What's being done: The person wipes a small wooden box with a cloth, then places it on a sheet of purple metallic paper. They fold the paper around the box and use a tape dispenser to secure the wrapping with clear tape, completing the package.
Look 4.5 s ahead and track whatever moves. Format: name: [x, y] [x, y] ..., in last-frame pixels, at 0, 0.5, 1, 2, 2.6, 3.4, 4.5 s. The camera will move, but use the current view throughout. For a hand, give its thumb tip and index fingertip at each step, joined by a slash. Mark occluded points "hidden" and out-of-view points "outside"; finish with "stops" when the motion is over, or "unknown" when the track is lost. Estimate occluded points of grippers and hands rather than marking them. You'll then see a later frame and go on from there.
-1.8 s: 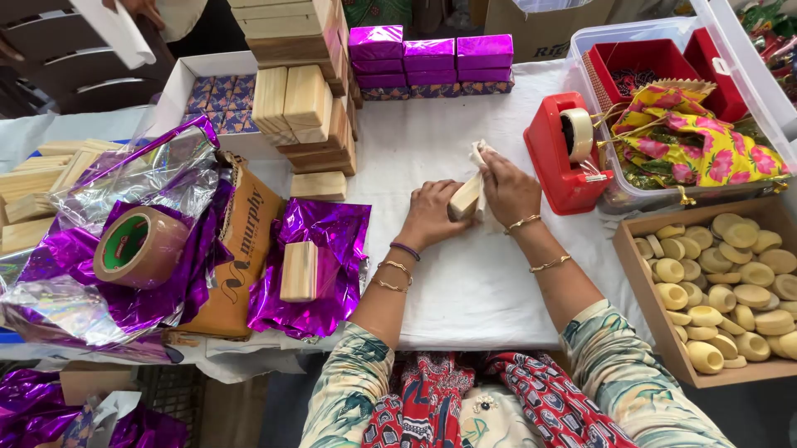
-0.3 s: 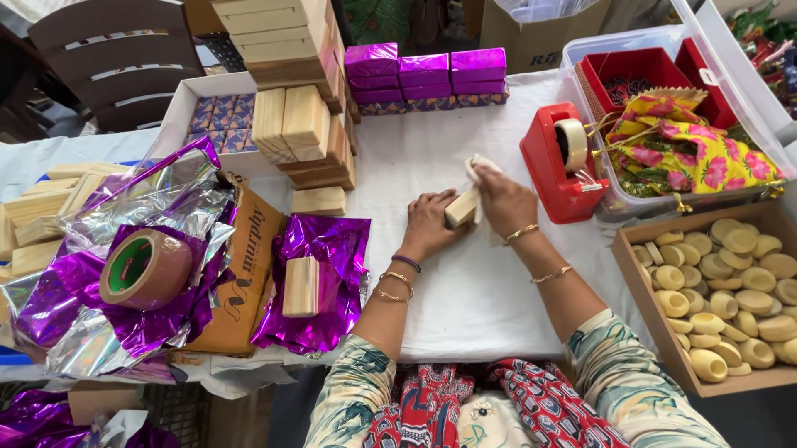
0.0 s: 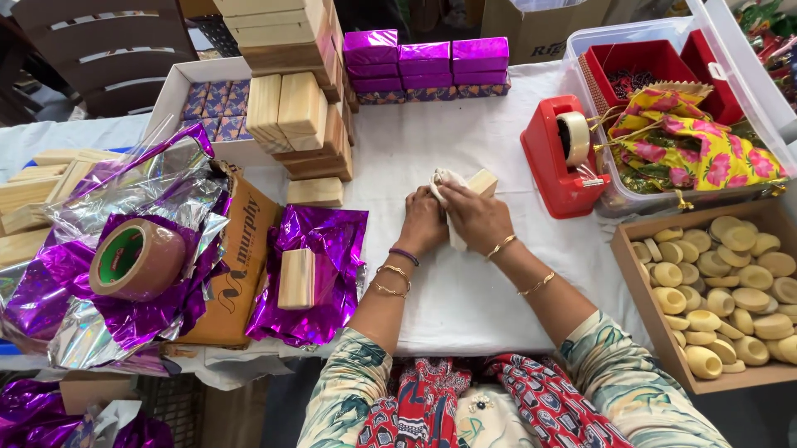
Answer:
small wooden box with swivel lid: [473, 190] [471, 193] [470, 191] [459, 196] [456, 203] [456, 202] [468, 189]
off-white wiping cloth: [450, 193] [443, 198] [445, 201] [450, 188] [470, 175] [475, 174] [442, 195]
left hand: [447, 217]/[446, 205] [446, 222]/[445, 205] [447, 223]/[445, 209] [455, 226]/[447, 197] [462, 226]/[450, 195] [462, 225]/[449, 195] [444, 221]/[442, 205]
right hand: [447, 205]/[442, 188] [444, 212]/[437, 194] [443, 207]/[438, 192] [444, 198]/[440, 185] [467, 180]/[465, 170] [468, 176]/[465, 167] [439, 209]/[434, 194]

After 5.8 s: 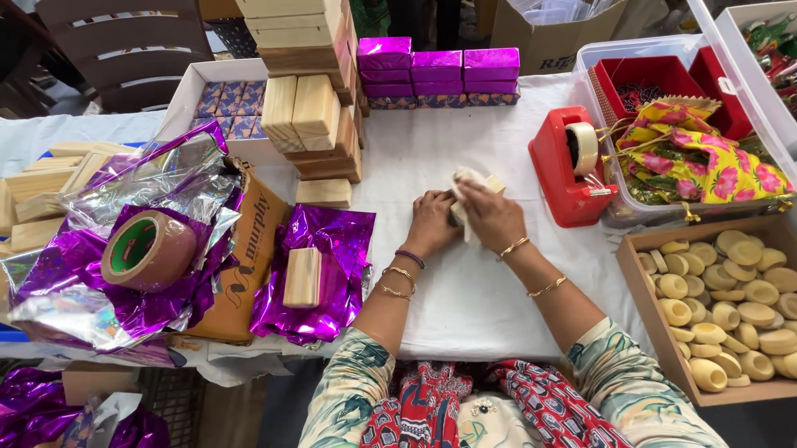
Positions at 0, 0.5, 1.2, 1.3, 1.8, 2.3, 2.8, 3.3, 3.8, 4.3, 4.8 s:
small wooden box with swivel lid: [476, 199] [484, 195] [469, 206] [472, 203] [482, 197] [467, 196] [475, 195] [460, 206] [463, 203] [461, 204] [470, 195]
off-white wiping cloth: [466, 187] [459, 195] [491, 177] [469, 189] [464, 193] [498, 195] [456, 189] [476, 184] [483, 183] [481, 183] [463, 190]
left hand: [468, 229]/[460, 198] [466, 229]/[460, 205] [476, 227]/[466, 198] [465, 228]/[463, 197] [466, 227]/[460, 207] [466, 220]/[457, 183] [461, 218]/[446, 166] stops
right hand: [462, 199]/[459, 186] [456, 206]/[455, 194] [485, 179]/[487, 168] [465, 200]/[466, 185] [460, 205]/[459, 191] [504, 172]/[504, 163] [451, 216]/[443, 204] [470, 198]/[466, 183] [475, 188]/[474, 179] [474, 193]/[474, 186] [454, 210]/[452, 201]

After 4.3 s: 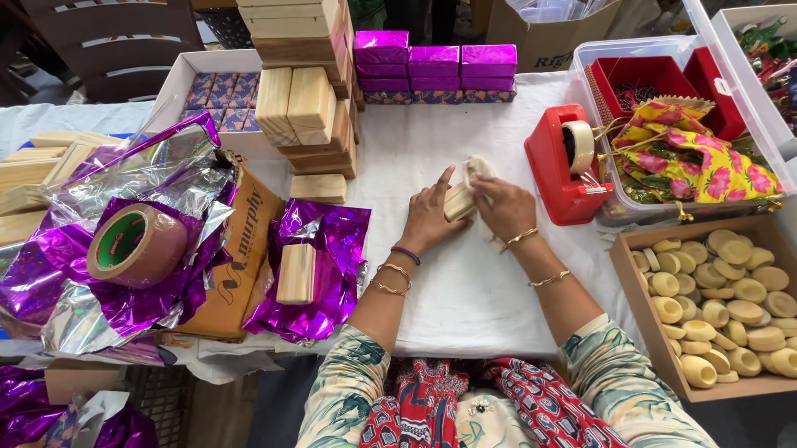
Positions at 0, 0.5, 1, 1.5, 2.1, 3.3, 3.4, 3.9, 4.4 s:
small wooden box with swivel lid: [460, 202] [469, 192] [467, 196] [467, 199] [467, 189] [480, 190] [469, 196] stops
off-white wiping cloth: [479, 180] [462, 187] [461, 188] [492, 190] [489, 179] [455, 189] [466, 180] [488, 176] [490, 177]
left hand: [469, 224]/[451, 164] [462, 215]/[450, 164] [464, 217]/[449, 161] [473, 231]/[440, 168] [453, 211]/[462, 166] [456, 210]/[438, 155] [468, 218]/[440, 155] stops
right hand: [473, 190]/[473, 183] [453, 207]/[451, 199] [459, 204]/[454, 197] [483, 178]/[484, 169] [485, 173]/[485, 161] [453, 208]/[447, 198] [466, 197]/[462, 188] [480, 179]/[478, 170] [482, 178]/[481, 167]

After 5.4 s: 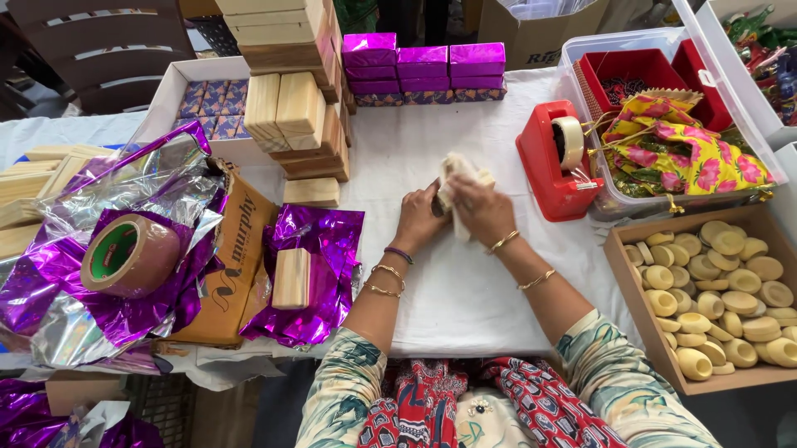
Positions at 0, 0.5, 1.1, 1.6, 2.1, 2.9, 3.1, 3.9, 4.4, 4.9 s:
small wooden box with swivel lid: [461, 193] [473, 188] [461, 193] [452, 199] [459, 194] [425, 191] [420, 189] [426, 193] [425, 191] [447, 194]
off-white wiping cloth: [457, 180] [451, 186] [460, 181] [475, 176] [484, 185] [437, 188] [437, 208] [436, 183] [434, 182] [457, 236]
left hand: [454, 213]/[438, 179] [451, 207]/[422, 157] [455, 215]/[420, 157] [458, 214]/[421, 157] [458, 217]/[437, 170] [408, 171]/[436, 168] [397, 172]/[426, 165] [410, 175]/[432, 164] [412, 181]/[434, 171] [439, 189]/[443, 162]
right hand: [452, 196]/[450, 182] [446, 200]/[443, 187] [454, 195]/[450, 181] [467, 179]/[463, 169] [483, 170]/[482, 161] [445, 202]/[439, 178] [435, 211]/[428, 189] [442, 209]/[434, 182] [439, 209]/[433, 181] [470, 191]/[460, 193]

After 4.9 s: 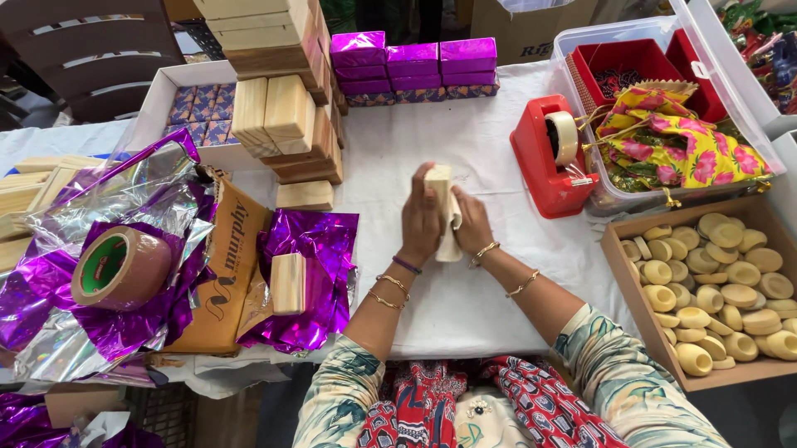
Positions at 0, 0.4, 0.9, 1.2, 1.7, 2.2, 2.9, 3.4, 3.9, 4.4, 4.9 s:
small wooden box with swivel lid: [437, 193] [422, 187] [406, 183] [407, 186] [412, 186] [442, 197] [424, 210] [438, 202] [451, 200] [445, 207] [445, 207]
off-white wiping cloth: [450, 234] [433, 238] [472, 189] [670, 105] [615, 128] [620, 156] stops
left hand: [427, 188]/[431, 161] [423, 195]/[410, 162] [402, 184]/[392, 154] [402, 182]/[391, 156] [392, 177]/[399, 157] [444, 189]/[440, 167] [408, 176]/[428, 161] [404, 179]/[377, 160] [386, 182]/[379, 185] [396, 175]/[389, 180] [395, 174]/[390, 178]
right hand: [461, 189]/[452, 191] [440, 198]/[422, 189] [469, 175]/[487, 164] [636, 145]/[633, 137] [591, 141]/[601, 139] [442, 206]/[453, 165] [432, 232]/[432, 196] [450, 219]/[456, 187] [465, 224]/[473, 191] [669, 250]/[691, 224] [653, 260]/[662, 230]

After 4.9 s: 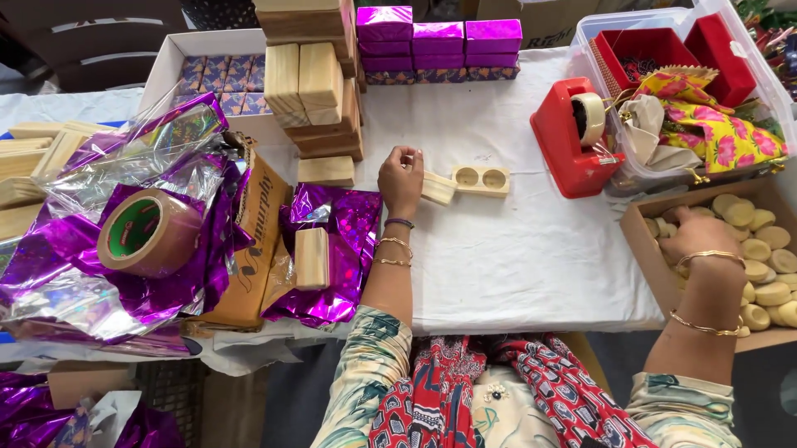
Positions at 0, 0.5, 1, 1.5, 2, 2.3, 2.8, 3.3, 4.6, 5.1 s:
small round wooden cup: hidden hidden hidden [662, 234] [658, 231] [516, 201] [464, 184] [465, 184] hidden hidden
left hand: [419, 150]/[413, 155] [420, 152]/[414, 155] [422, 153]/[416, 157] [424, 156]/[417, 159] [424, 157]/[418, 159] [423, 158]/[417, 160] [425, 157]/[414, 153] [423, 160]/[413, 154] [485, 212]/[474, 158] [408, 179]/[386, 144]
right hand: [664, 245]/[671, 217] [660, 242]/[655, 214] [692, 238]/[686, 215] [670, 260]/[669, 226] [653, 238]/[666, 230] [517, 211]/[524, 197] [466, 192]/[463, 186] [495, 184]/[498, 173] [490, 209]/[484, 175] [483, 207]/[480, 170]

